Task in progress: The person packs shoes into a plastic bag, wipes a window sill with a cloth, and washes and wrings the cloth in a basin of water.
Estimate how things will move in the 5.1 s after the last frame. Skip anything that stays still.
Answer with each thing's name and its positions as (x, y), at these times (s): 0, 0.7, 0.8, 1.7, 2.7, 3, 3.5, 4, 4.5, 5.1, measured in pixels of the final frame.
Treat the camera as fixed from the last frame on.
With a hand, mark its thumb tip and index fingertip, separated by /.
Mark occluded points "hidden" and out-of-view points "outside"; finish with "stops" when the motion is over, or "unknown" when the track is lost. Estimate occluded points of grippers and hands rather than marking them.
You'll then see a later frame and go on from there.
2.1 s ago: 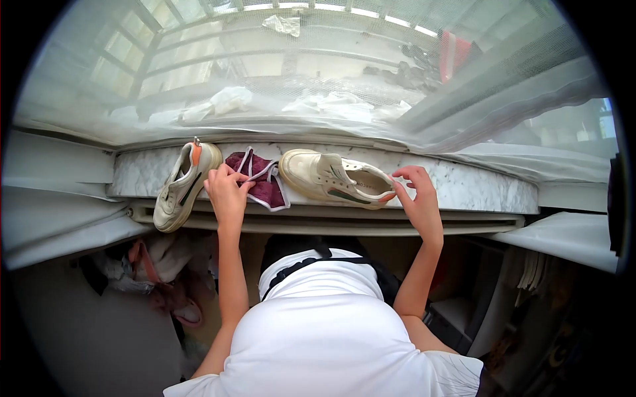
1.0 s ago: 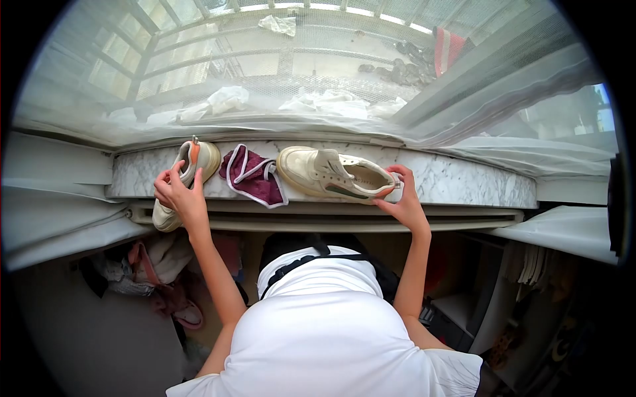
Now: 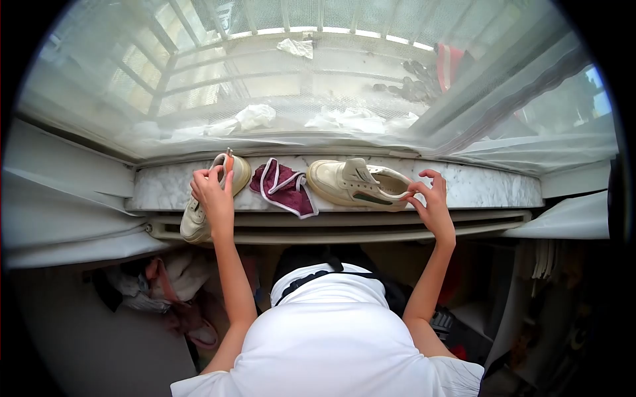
cream sneaker with orange heel: (213, 194) (198, 194) (189, 208) (230, 345) outside outside outside outside outside outside
cream sneaker with orange heel: (362, 185) (363, 201) (361, 209) (275, 356) outside outside outside outside outside outside
left hand: (230, 173)/(219, 168) (181, 196)/(179, 196) (163, 218)/(164, 212) (247, 360)/(228, 360) outside outside outside outside outside outside
right hand: (411, 199)/(412, 190) (403, 219)/(409, 211) (398, 225)/(404, 217) (291, 340)/(287, 345) outside outside outside outside (214, 396)/(214, 395) (210, 396)/(210, 396)

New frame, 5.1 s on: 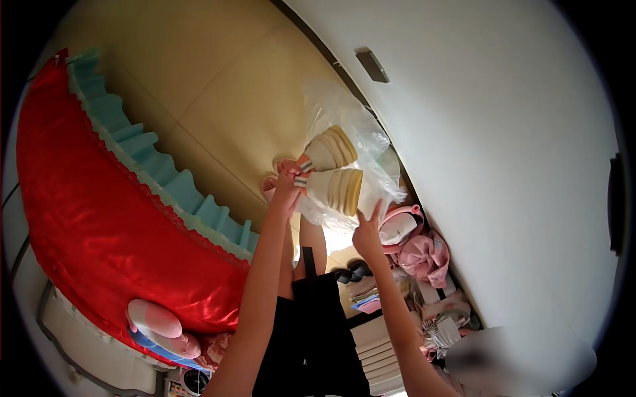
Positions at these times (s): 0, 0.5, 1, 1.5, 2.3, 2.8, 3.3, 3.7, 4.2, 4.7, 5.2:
cream sneaker with orange heel: (328, 151) (345, 181) (359, 180) (372, 179) hidden hidden hidden hidden hidden hidden hidden
cream sneaker with orange heel: (333, 191) (357, 213) (354, 194) (354, 194) hidden hidden hidden hidden hidden hidden hidden
clear plastic bag: (353, 159) (355, 171) (348, 178) (345, 184) (362, 178) (360, 190) (360, 190) hidden hidden hidden hidden
left hand: (308, 183)/(299, 169) (344, 203)/(343, 196) (369, 229)/(358, 223) (284, 205)/(281, 187) (376, 262)/(374, 225) (339, 347)/(352, 331) (357, 381)/(360, 377) (358, 390)/(357, 385) outside/(363, 396) outside outside
right hand: (362, 229)/(358, 206) (398, 213)/(402, 202) (376, 231)/(384, 219) (401, 238)/(401, 232) (391, 259)/(407, 239) (355, 359)/(367, 349) (358, 384)/(361, 380) (351, 396)/(351, 393) outside outside outside

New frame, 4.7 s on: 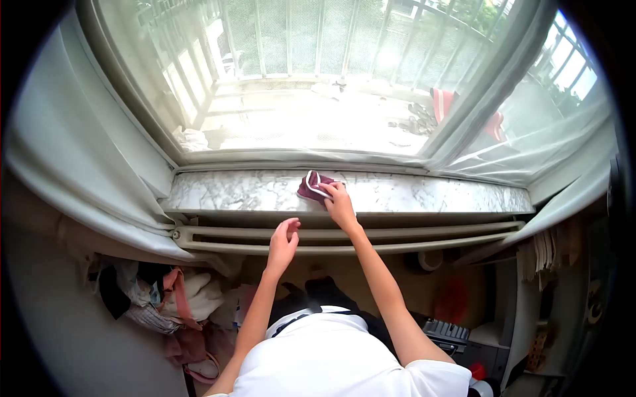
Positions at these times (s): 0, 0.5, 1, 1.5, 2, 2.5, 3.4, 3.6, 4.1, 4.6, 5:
maroon cloth with white trim: (317, 187) (341, 167) (385, 176) (282, 193) (195, 185) (356, 189) (487, 200) (503, 201) (513, 200) (497, 199) (517, 202)
left hand: (295, 233)/(297, 220) (310, 175)/(310, 165) (291, 172)/(293, 163) (224, 209)/(231, 207) (186, 226)/(192, 222) (342, 193)/(348, 196) (487, 216)/(488, 220) (500, 214)/(500, 218) (496, 217)/(496, 220) (504, 212)/(503, 215) (509, 214)/(508, 218)
right hand: (330, 198)/(322, 183) (357, 150)/(350, 141) (406, 162)/(399, 152) (265, 225)/(256, 218) (175, 202)/(171, 191) (324, 200)/(324, 185) (477, 191)/(481, 188) (495, 193)/(499, 190) (505, 190)/(509, 188) (485, 193)/(488, 190) (511, 195)/(515, 194)

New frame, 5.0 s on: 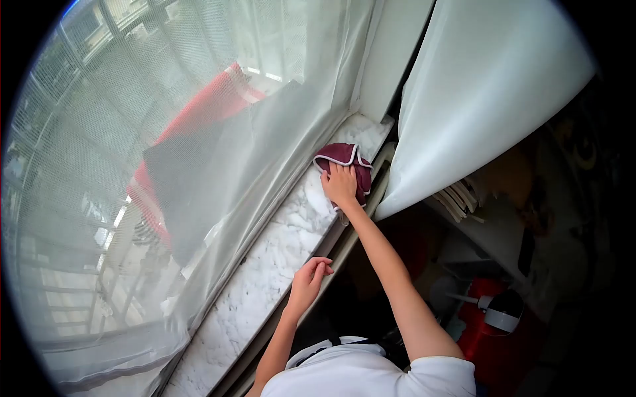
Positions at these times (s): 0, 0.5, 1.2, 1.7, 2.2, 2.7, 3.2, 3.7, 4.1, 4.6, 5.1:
maroon cloth with white trim: (345, 170) (369, 130) (337, 177) (365, 135) (313, 204) (365, 130) (320, 201) (360, 131) (356, 142) (266, 271) (219, 342)
left hand: (323, 265)/(329, 263) (324, 239)/(330, 238) (363, 235)/(367, 233) (332, 264)/(337, 260) (327, 248)/(331, 244) (343, 249)/(347, 245) (358, 240)/(362, 237) (335, 257)/(340, 254) (326, 294)/(331, 288) (269, 359)/(275, 353) (242, 382)/(247, 375)
right hand: (325, 173)/(332, 162) (349, 128)/(353, 119) (318, 201)/(315, 191) (339, 133)/(346, 126) (295, 230)/(291, 218) (347, 129)/(353, 124) (303, 226)/(302, 209) (340, 127)/(351, 117) (331, 155)/(336, 145) (239, 293)/(240, 277) (211, 365)/(204, 356)

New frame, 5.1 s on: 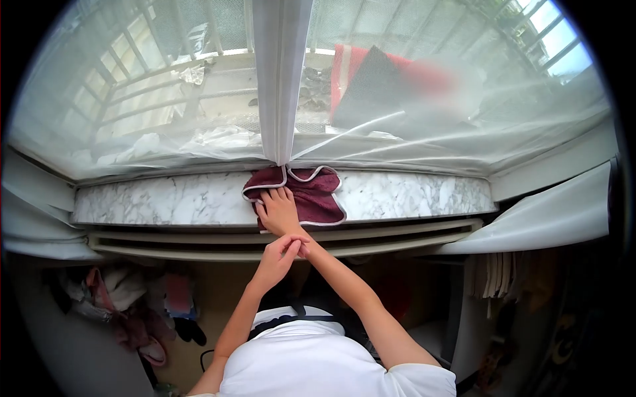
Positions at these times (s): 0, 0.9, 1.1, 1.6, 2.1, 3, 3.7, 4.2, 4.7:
maroon cloth with white trim: (296, 197) (310, 197) (286, 197) (255, 197) (381, 193) (246, 196) (211, 203) (206, 201) (182, 201)
tiny dark clip: hidden hidden hidden (194, 176) (194, 176) hidden (165, 191) (166, 191) hidden
left hand: (298, 242)/(307, 242) (277, 243)/(286, 242) (255, 244)/(264, 242) (258, 237)/(269, 235) (323, 238)/(331, 238) (188, 192)/(184, 177) (169, 196)/(164, 192) (169, 193)/(165, 188) (157, 198)/(153, 191)
right hand: (259, 205)/(262, 193) (267, 196)/(281, 178) (241, 192)/(256, 179) (241, 215)/(238, 194) (354, 197)/(365, 184) (212, 206)/(217, 187) (181, 221)/(180, 203) (202, 211)/(207, 193) (170, 209)/(177, 190)

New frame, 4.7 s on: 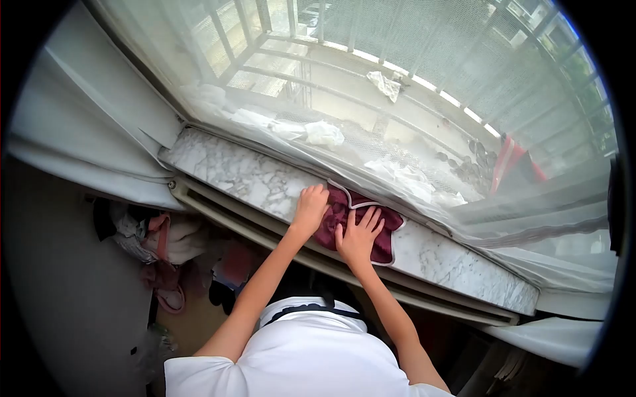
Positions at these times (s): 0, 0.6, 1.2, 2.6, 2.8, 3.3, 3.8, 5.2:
maroon cloth with white trim: (358, 225) (279, 190) (257, 180) (278, 187) (289, 191) (235, 173) (224, 172) (404, 251)
tiny dark clip: hidden hidden (231, 162) hidden (180, 127) (188, 127) stops
left hand: (326, 206)/(326, 198) (254, 173)/(251, 171) (228, 168)/(228, 157) (175, 149)/(175, 148) (180, 132)/(181, 131) (168, 148)/(170, 144) (191, 171)/(196, 168) (407, 265)/(421, 247)
right hand: (339, 226)/(354, 211) (265, 190)/(280, 176) (244, 183)/(255, 166) (283, 194)/(293, 178) (293, 196)/(305, 182) (223, 188)/(230, 169) (223, 193)/(225, 176) (405, 250)/(419, 244)

